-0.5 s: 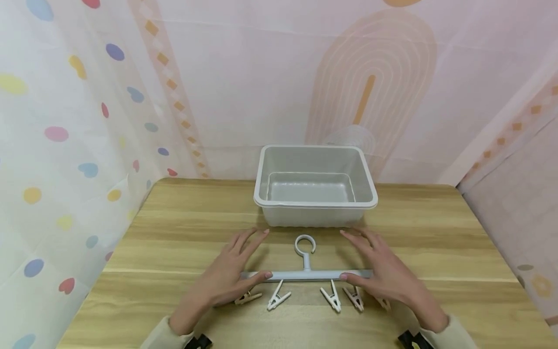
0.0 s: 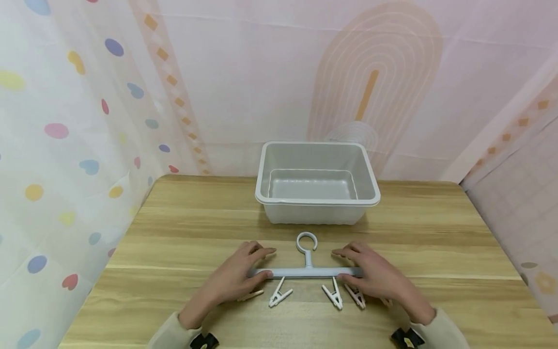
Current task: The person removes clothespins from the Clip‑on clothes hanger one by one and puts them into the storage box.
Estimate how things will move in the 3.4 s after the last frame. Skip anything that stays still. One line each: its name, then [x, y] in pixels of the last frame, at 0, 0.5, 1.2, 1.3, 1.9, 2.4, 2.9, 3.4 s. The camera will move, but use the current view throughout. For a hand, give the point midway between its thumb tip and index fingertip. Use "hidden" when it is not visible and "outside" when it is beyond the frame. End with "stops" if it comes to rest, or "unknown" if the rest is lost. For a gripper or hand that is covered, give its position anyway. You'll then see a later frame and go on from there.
light blue clip hanger: [309, 272] [309, 272] [310, 260] [310, 256] [307, 247] [300, 245] [291, 235] [285, 227]
beige clothespin: [385, 302] hidden hidden hidden hidden hidden hidden [364, 226]
pink clothespin: [357, 298] [360, 297] [360, 281] [359, 279] [353, 266] [348, 255] [343, 243] [340, 231]
left hand: [262, 260] [261, 271] [259, 261] [259, 260] [269, 250] [263, 248] [254, 241] [248, 235]
right hand: [321, 262] [322, 271] [326, 261] [327, 259] [325, 246] [328, 240] [342, 222] [353, 212]

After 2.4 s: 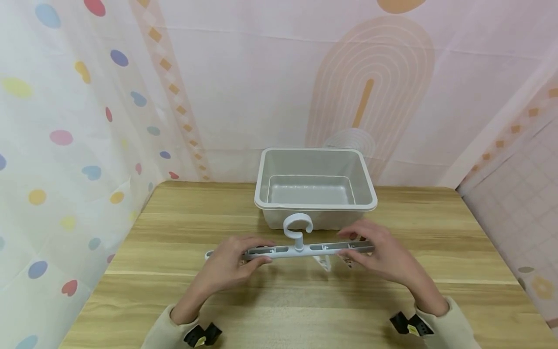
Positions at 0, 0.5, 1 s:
light blue clip hanger: [299, 250] [290, 240] [283, 232]
pink clothespin: [346, 260] [341, 247] [337, 236]
left hand: [262, 253] [253, 246] [247, 240]
right hand: [326, 245] [340, 227] [351, 217]

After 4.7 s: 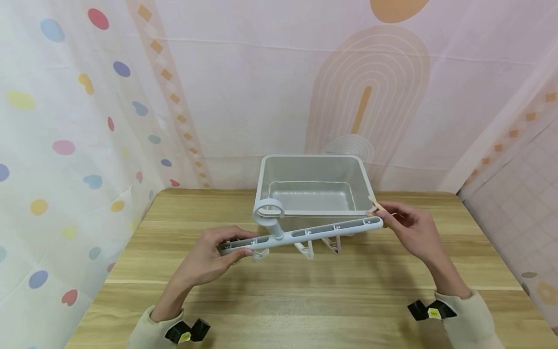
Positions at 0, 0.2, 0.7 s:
beige clothespin: [376, 207] [372, 200] [365, 185]
right hand: [363, 209] [360, 202] [351, 186]

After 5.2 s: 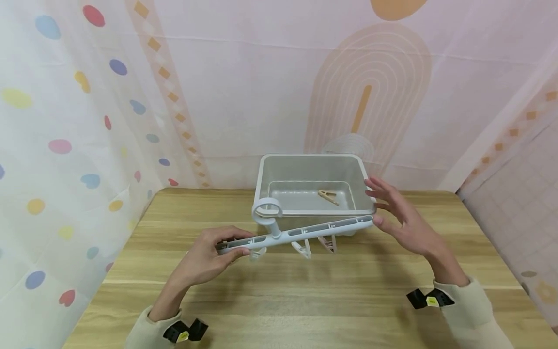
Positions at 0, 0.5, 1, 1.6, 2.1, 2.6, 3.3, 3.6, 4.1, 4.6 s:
pink clothespin: [328, 242] [329, 244] [328, 242] [329, 241] [329, 243] [327, 243] [339, 238] [342, 237] stops
right hand: [357, 197] [358, 211] [351, 227] [330, 238] [317, 240] [313, 240] [327, 236] [329, 235] stops

